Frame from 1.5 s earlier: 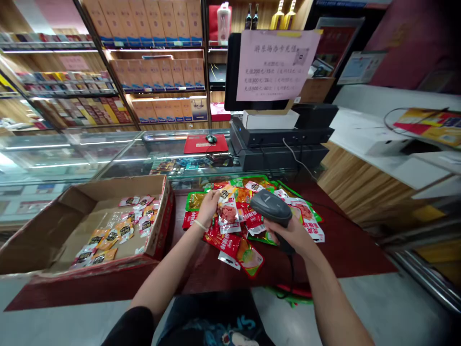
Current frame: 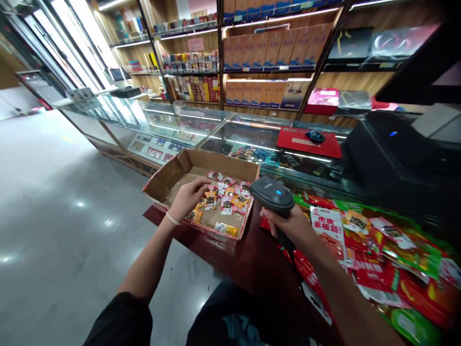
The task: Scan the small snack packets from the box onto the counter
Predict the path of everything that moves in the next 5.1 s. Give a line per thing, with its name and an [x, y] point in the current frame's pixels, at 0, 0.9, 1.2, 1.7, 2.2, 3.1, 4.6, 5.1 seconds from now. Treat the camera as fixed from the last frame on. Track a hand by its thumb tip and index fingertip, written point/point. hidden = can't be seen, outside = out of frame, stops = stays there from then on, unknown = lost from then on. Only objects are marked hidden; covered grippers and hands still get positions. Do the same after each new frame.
dark gray barcode scanner: [273, 198] [262, 191] [258, 189] [271, 205] [286, 218] outside [270, 191] [258, 180]
small orange snack packet: hidden hidden [201, 203] [222, 174] [238, 176] [385, 236] stops
left hand: [209, 188]/[212, 184] [213, 212]/[214, 200] [214, 193]/[210, 192] [217, 175]/[220, 173] [235, 178]/[237, 174] [375, 215]/[386, 212] [221, 192]/[223, 190] [228, 209]/[232, 196]

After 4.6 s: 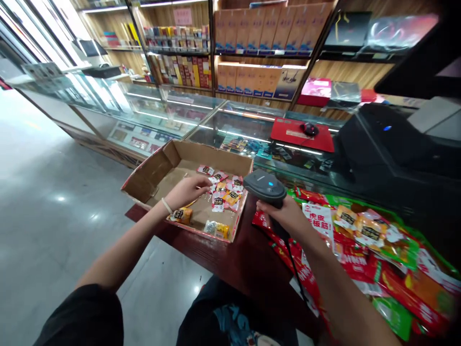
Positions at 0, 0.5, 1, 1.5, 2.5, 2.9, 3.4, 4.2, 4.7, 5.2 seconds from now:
dark gray barcode scanner: [265, 189] [251, 177] [260, 179] [276, 196] [299, 219] [298, 235] [308, 244] outside outside outside
small pink snack packet: [218, 200] [217, 202] [218, 181] [206, 184] [233, 201] [232, 201] [243, 197] outside outside hidden
left hand: [211, 190]/[213, 188] [219, 205]/[223, 192] [218, 187]/[216, 186] [211, 173]/[213, 175] [231, 181]/[242, 184] [246, 175]/[256, 186] [261, 173]/[267, 186] [441, 317]/outside [429, 303]/outside [297, 222]/[309, 208]
right hand: [256, 203]/[262, 208] [244, 189]/[247, 191] [251, 192]/[256, 194] [265, 209]/[268, 216] [284, 235]/[288, 237] [289, 256]/[293, 253] [300, 266]/[300, 255] outside outside [439, 293]/[426, 299]

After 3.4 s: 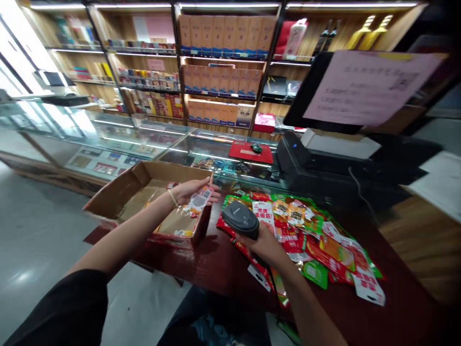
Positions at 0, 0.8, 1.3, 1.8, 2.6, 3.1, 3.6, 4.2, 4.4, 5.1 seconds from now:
dark gray barcode scanner: [241, 221] [399, 267] [411, 274] [318, 224] [212, 194] [216, 194] [226, 196] [228, 214] [239, 217] [322, 231]
small pink snack packet: [201, 199] [343, 232] [343, 232] hidden hidden hidden hidden hidden hidden hidden
small orange snack packet: [184, 234] [184, 234] [184, 234] [184, 234] [184, 234] [186, 237] [188, 182] [194, 183] [202, 184] [268, 207]
left hand: [212, 178]/[218, 189] [333, 261]/[345, 246] [323, 251]/[338, 236] [239, 211]/[246, 199] [168, 228]/[176, 222] [183, 239]/[186, 235] [186, 184]/[188, 183] [192, 186]/[196, 182] [200, 189]/[202, 186] [260, 213]/[264, 211]
right hand: [236, 236]/[238, 231] [377, 266]/[371, 270] [389, 274]/[382, 278] [302, 231]/[302, 238] [205, 204]/[210, 207] [209, 202]/[213, 204] [217, 204]/[222, 209] [221, 228]/[224, 225] [231, 232]/[236, 233] [308, 240]/[307, 246]

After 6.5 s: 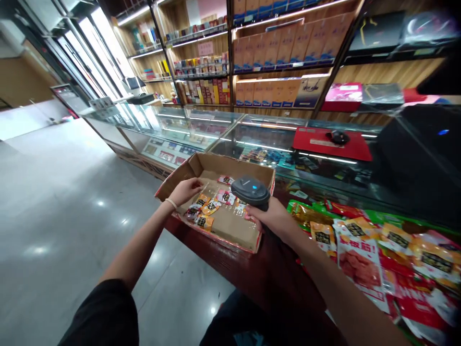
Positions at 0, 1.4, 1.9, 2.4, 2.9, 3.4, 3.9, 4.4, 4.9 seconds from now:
dark gray barcode scanner: [251, 194] [268, 214] [297, 238] [317, 244] outside outside outside [280, 204] [248, 194]
small orange snack packet: [211, 207] [222, 174] [237, 178] [283, 188] [339, 200] outside hidden hidden hidden
left hand: [203, 189]/[203, 188] [219, 175]/[223, 168] [233, 176]/[234, 166] unknown
right hand: [245, 209]/[250, 209] [257, 230]/[260, 227] [284, 258]/[293, 258] [305, 265]/[304, 255] outside/[452, 324] outside outside [269, 221]/[277, 227] [243, 208]/[247, 206]

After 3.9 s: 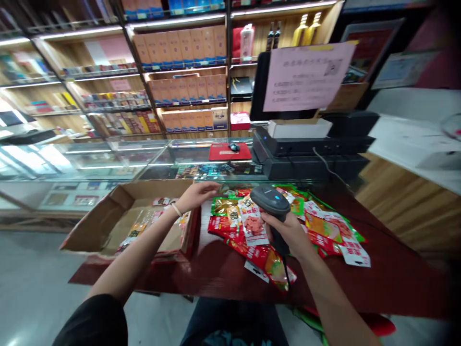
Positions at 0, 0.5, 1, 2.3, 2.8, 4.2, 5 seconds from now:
dark gray barcode scanner: [271, 204] [181, 202] [167, 205] [201, 204] [217, 214] [339, 224] [251, 198]
small orange snack packet: [135, 232] [135, 232] [133, 231] [168, 187] [192, 193] [286, 198] hidden
left hand: [216, 193]/[220, 188] [137, 210]/[139, 208] [131, 225]/[133, 220] [159, 198]/[164, 187] [188, 201]/[183, 187] [283, 206]/[291, 205] [198, 199]/[202, 197]
right hand: [261, 214]/[264, 222] [175, 217]/[183, 218] [164, 217]/[168, 215] [192, 215]/[200, 219] [210, 228]/[216, 224] [326, 228]/[325, 234] [241, 209]/[247, 217]

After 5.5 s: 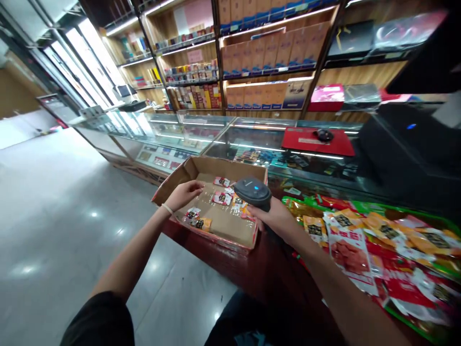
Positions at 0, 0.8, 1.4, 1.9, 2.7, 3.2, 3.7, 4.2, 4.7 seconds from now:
dark gray barcode scanner: [254, 195] [247, 192] [260, 194] [319, 219] [310, 238] [399, 260] outside outside outside
small orange snack packet: [202, 224] [203, 223] [219, 187] [254, 184] [266, 200] [312, 209] outside outside outside
left hand: [203, 191]/[203, 190] [200, 227]/[206, 219] [217, 184]/[215, 187] [245, 166]/[266, 174] [272, 188]/[269, 195] [308, 205]/[300, 196] [453, 254]/[455, 253] [443, 294]/outside [376, 244]/[389, 247]
right hand: [246, 208]/[253, 210] [240, 206]/[246, 209] [252, 206]/[257, 213] [304, 234]/[308, 240] [305, 257]/[302, 244] [385, 278]/[378, 269] outside outside outside

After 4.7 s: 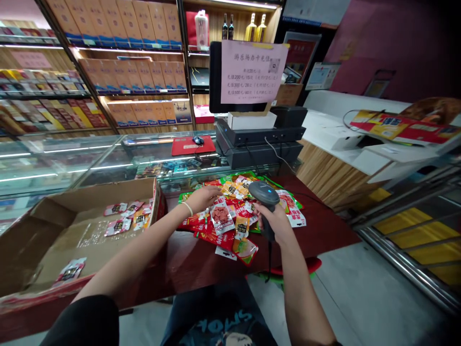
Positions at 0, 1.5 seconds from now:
dark gray barcode scanner: [264, 196] [122, 212]
left hand: [219, 199]/[224, 198] [70, 278]/[87, 254]
right hand: [254, 204]/[257, 207] [116, 228]/[127, 226]

